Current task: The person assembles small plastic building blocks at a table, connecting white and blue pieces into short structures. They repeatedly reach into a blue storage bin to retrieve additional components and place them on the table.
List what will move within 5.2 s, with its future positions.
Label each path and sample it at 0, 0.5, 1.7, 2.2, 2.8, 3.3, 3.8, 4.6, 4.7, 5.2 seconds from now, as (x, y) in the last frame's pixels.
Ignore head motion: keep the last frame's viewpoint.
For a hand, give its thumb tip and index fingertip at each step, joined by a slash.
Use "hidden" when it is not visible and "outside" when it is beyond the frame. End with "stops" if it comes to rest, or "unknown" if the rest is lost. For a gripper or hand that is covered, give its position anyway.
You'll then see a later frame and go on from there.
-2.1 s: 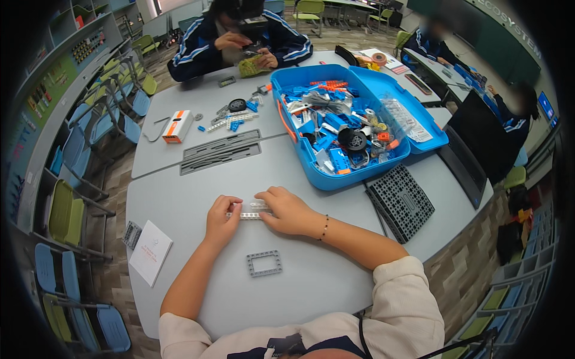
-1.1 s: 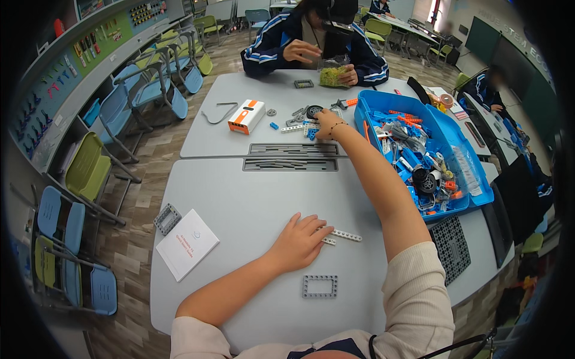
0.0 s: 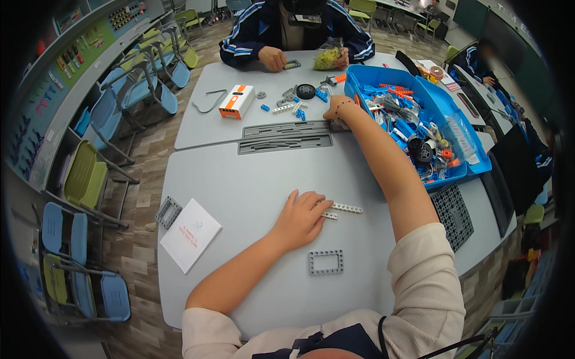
bunch of white and grey beams: hidden (342, 165) (349, 190) stops
straight white beam: (284, 109) (284, 109) (284, 109) (284, 109) (284, 109) (284, 109) (294, 103) (302, 95) (297, 92) (250, 194)
left hand: (321, 218)/(330, 203) (320, 215)/(330, 201) (329, 219)/(337, 195) (330, 221)/(341, 197) (332, 222)/(339, 197) (334, 222)/(339, 198) stops
right hand: (328, 116)/(335, 112) (345, 155)/(345, 144) (343, 140)/(346, 129) (346, 137)/(348, 127) (346, 159)/(348, 151) (287, 114)/(294, 102) (294, 107)/(300, 104) (300, 101)/(308, 101) (297, 98)/(305, 98) (259, 201)/(266, 190)

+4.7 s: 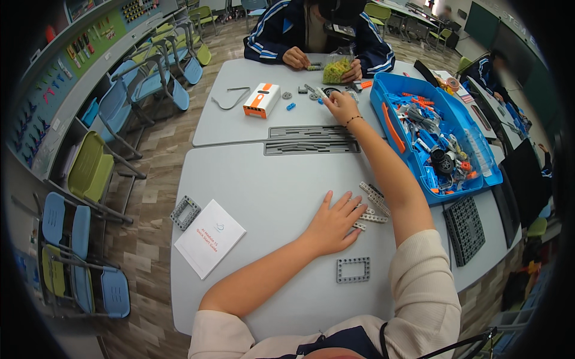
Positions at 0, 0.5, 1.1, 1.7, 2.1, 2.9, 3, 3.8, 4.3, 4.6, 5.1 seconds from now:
straight white beam: (323, 95) (276, 198) (279, 211) stops
bunch of blue and white beams: hidden (349, 100) (350, 100) (353, 113) (366, 143) hidden hidden hidden hidden (372, 166) (372, 166)
right hand: (322, 101)/(330, 102) (284, 205)/(291, 194) (346, 105)/(354, 95) (348, 110)/(357, 110) (361, 146)/(368, 142) (305, 132)/(309, 129) (305, 134)/(309, 131) (315, 102)/(325, 101) (282, 108)/(290, 97) (277, 109)/(287, 102) (283, 107)/(290, 102)

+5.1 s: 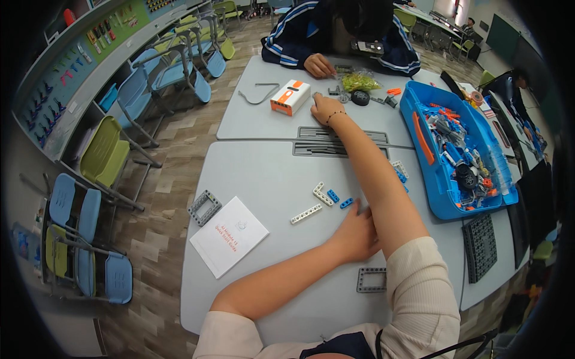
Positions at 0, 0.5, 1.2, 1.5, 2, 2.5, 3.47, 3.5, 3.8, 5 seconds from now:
curved blue panel: hidden hidden hidden hidden hidden hidden (452, 131) (449, 131) (431, 127) (439, 244)
left hand: (379, 242)/(384, 219) (380, 234)/(383, 217) (353, 216)/(350, 188) (347, 218)/(345, 192) (346, 226)/(348, 201) unknown
right hand: (312, 106)/(318, 102) (330, 181)/(332, 174) (443, 208)/(445, 193) (468, 161)/(467, 151) (432, 149)/(437, 139) (444, 130)/(442, 124) (447, 132)/(446, 127) (444, 134)/(443, 129) (426, 136)/(431, 128) (436, 256)/(436, 242)

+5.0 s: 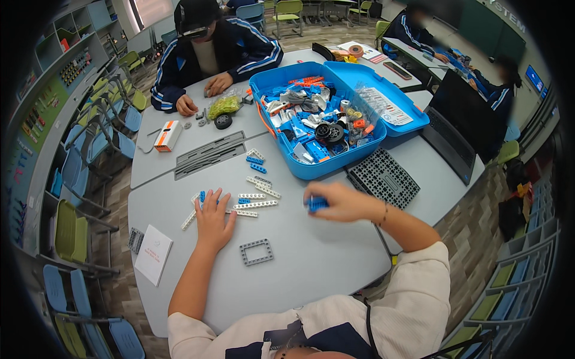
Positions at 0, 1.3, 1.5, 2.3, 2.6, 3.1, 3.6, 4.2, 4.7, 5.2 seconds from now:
curved blue panel: (316, 203) (319, 215) stops
curved blue panel: (314, 207) (309, 237) (304, 239) stops
small blue fairing panel: hidden hidden hidden hidden hidden hidden hidden (318, 82) (296, 124) (218, 219)
left hand: (233, 213)/(229, 196) (233, 214)/(228, 197) (233, 214)/(228, 197) (234, 216)/(227, 198) (235, 217)/(229, 200) (237, 219)/(232, 202) (237, 218)/(231, 202) (235, 213)/(230, 197) (241, 204)/(236, 187) (206, 210)/(216, 215)
right hand: (313, 215)/(308, 203) (317, 250)/(322, 241) (322, 243)/(329, 236) (289, 114)/(288, 103) (296, 102)/(300, 101) (290, 100)/(283, 89) (287, 96)/(285, 85) (314, 75)/(316, 74) (301, 124)/(296, 114) (268, 148)/(267, 149)

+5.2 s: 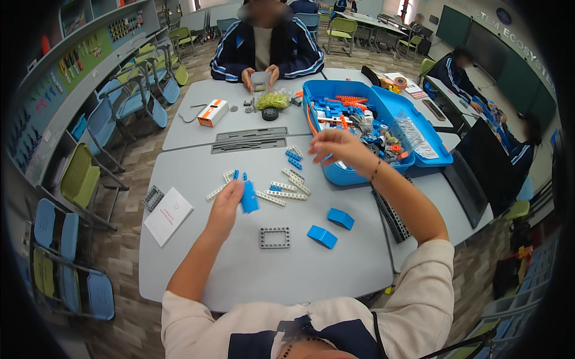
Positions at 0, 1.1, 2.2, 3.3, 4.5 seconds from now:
small blue fairing panel: (249, 197) (221, 237) (225, 238) hidden (217, 234)
long blue fairing panel: hidden (343, 93) (311, 206) stops
left hand: (241, 185)/(248, 193) (215, 221)/(217, 222) (221, 229)/(221, 223) unknown
right hand: (315, 145)/(311, 147) (349, 78)/(337, 85) (343, 141)/(340, 139) (327, 110)/(331, 114) (235, 200)/(230, 208)

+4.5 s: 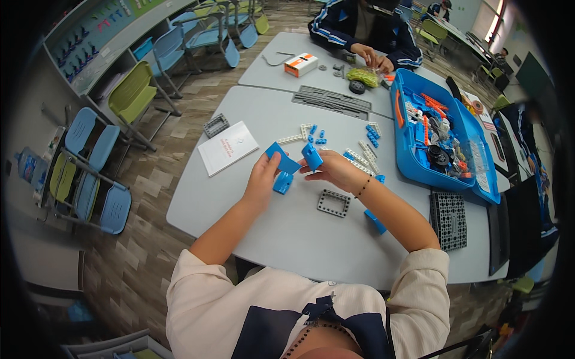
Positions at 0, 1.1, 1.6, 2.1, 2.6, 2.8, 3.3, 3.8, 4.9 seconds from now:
tapered blue panel: (282, 159) hidden hidden hidden (267, 167) stops
small blue fairing panel: (312, 157) (313, 202) stops
curved blue panel: hidden hidden hidden (436, 79) (390, 138) (326, 162) (304, 173) stops
long blue fairing panel: hidden hidden hidden (429, 90) (369, 162) (304, 193) (254, 184) (257, 186) (251, 184)
left hand: (279, 153)/(287, 153) (281, 191)/(282, 171) (279, 189)/(280, 172) (278, 186)/(281, 170) (310, 180)/(317, 165) (300, 171)/(314, 171) (262, 185)/(260, 176) (261, 190)/(260, 173) (257, 187)/(257, 163)
right hand: (307, 153)/(298, 159) (404, 100)/(406, 87) (407, 105)/(409, 101) (434, 81)/(428, 80) (393, 140)/(373, 139) (329, 169)/(314, 173) (297, 181)/(317, 180) (410, 118)/(409, 116) (418, 124)/(418, 116)

